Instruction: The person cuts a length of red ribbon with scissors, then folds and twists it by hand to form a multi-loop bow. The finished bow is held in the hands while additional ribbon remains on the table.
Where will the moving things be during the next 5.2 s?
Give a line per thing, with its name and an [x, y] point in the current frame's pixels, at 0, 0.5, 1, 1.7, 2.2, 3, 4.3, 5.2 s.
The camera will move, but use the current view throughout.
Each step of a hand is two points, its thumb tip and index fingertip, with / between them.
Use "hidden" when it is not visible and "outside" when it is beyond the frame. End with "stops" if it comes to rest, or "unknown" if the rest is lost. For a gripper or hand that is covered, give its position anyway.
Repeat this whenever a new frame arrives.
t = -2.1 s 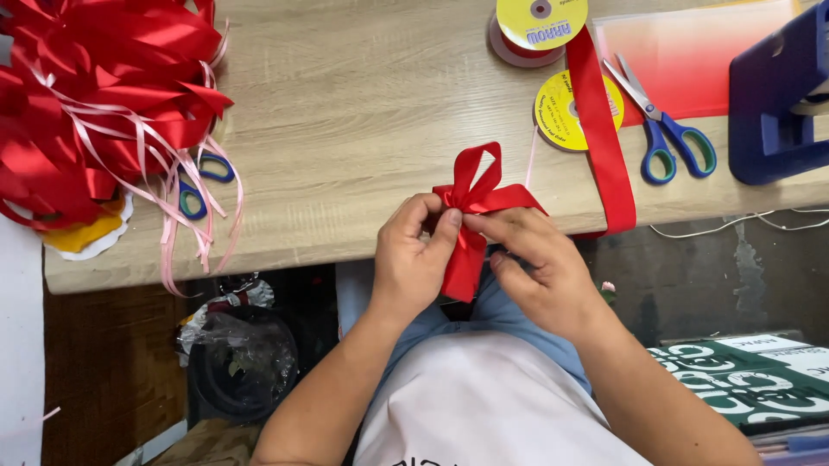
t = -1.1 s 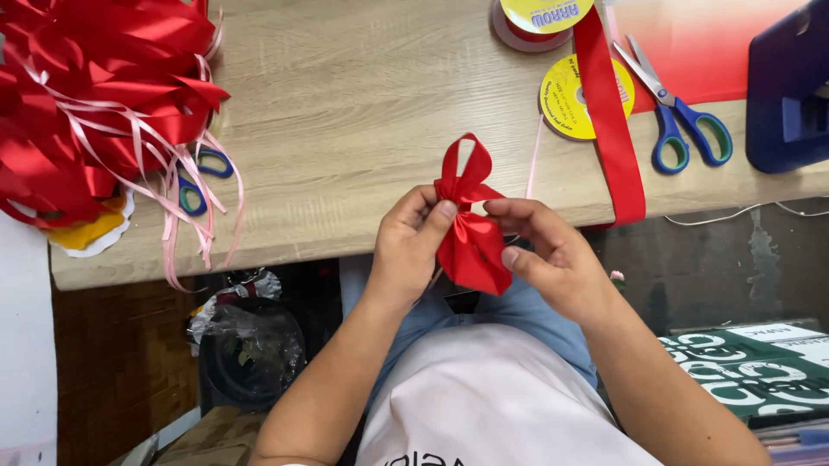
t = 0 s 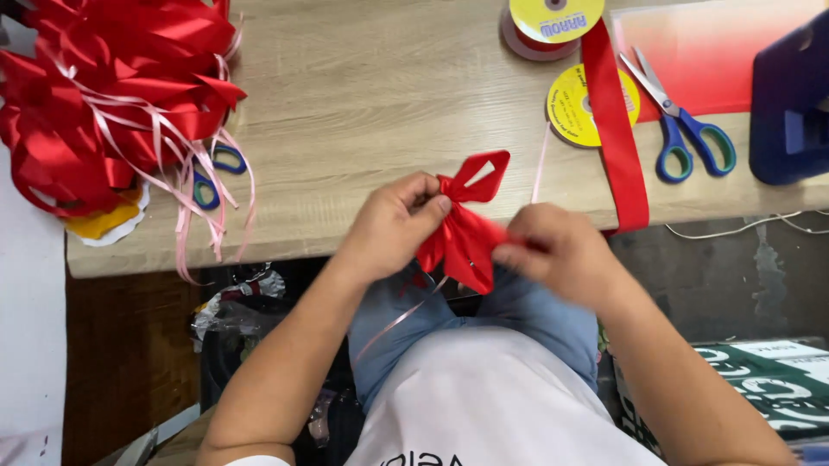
red ribbon bow: [462, 217] [470, 227] [489, 214] [503, 201] [498, 192] [487, 192] [496, 203] [502, 214]
left hand: [449, 202]/[452, 203] [446, 222]/[457, 220] [459, 209]/[469, 208] [482, 202]/[489, 203] [467, 192]/[470, 195] [462, 198]/[459, 204] [478, 215]/[472, 219] [484, 215]/[479, 221]
right hand: [496, 259]/[508, 242] [647, 179]/[633, 177] [517, 167]/[528, 190] [545, 136]/[529, 171] [495, 205]/[505, 196] [490, 207]/[498, 198] [491, 224]/[497, 203] [500, 233]/[516, 236]

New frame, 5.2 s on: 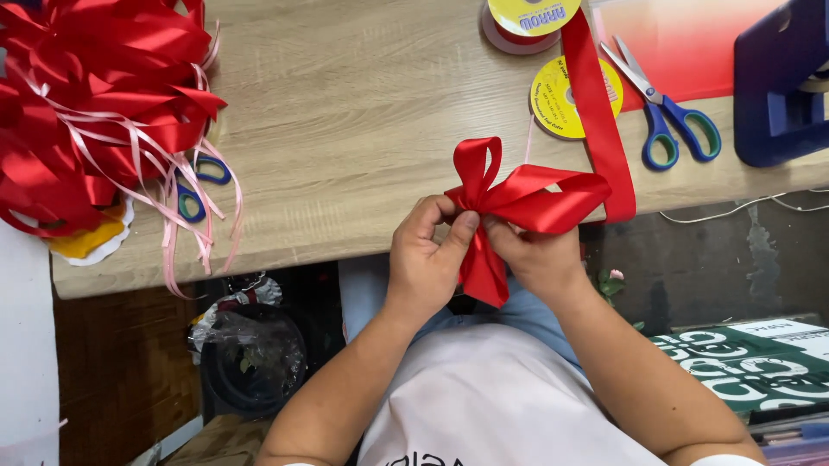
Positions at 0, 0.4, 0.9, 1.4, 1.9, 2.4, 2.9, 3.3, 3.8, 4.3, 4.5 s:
red ribbon bow: [490, 210] [492, 214] [492, 205] [491, 210] [499, 221] [492, 208] [489, 201] [491, 215] [473, 223] [489, 238] [479, 223]
left hand: [470, 213]/[466, 219] [467, 213]/[474, 220] [467, 205]/[469, 213] [473, 214]/[467, 217] [482, 227]/[474, 231] [470, 208]/[476, 214] [473, 211]/[459, 216] [479, 219]/[468, 218] [452, 215]/[444, 218] [477, 230]/[483, 230] [459, 208]/[462, 213]
right hand: [489, 229]/[505, 231] [474, 229]/[488, 201] [480, 222]/[482, 212] [479, 224]/[490, 213] [479, 236]/[494, 207] [475, 227]/[491, 204] [489, 231]/[490, 211] [494, 241]/[494, 201] [653, 186]/[531, 206] [568, 151]/[546, 155] [549, 202]/[503, 174]

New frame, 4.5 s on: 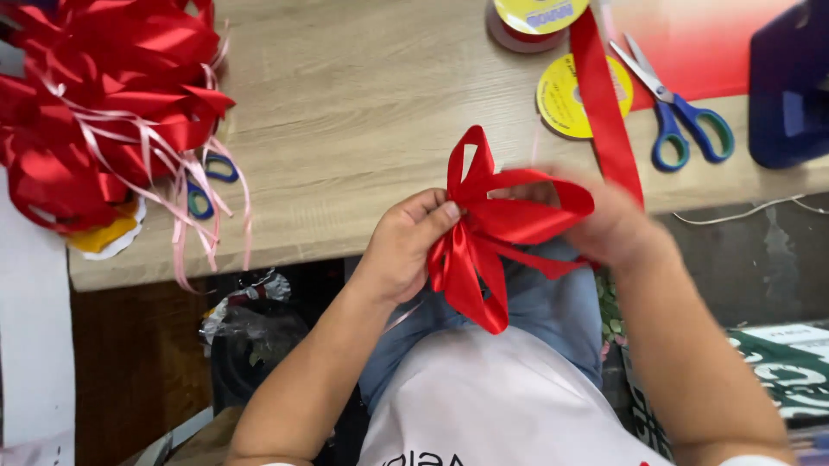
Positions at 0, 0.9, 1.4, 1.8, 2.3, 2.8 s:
red ribbon bow: [482, 223] [455, 191] [456, 191] [429, 164] [435, 177] [466, 187]
left hand: [461, 208]/[465, 213] [423, 180]/[427, 184] [426, 184]/[426, 180] [389, 150]/[396, 159] [398, 164]/[403, 172] [434, 179]/[440, 179]
right hand: [553, 203]/[507, 174] [541, 203]/[546, 227] [492, 258]/[490, 254] [499, 220]/[495, 197] [504, 242]/[492, 194] [467, 231]/[470, 190]

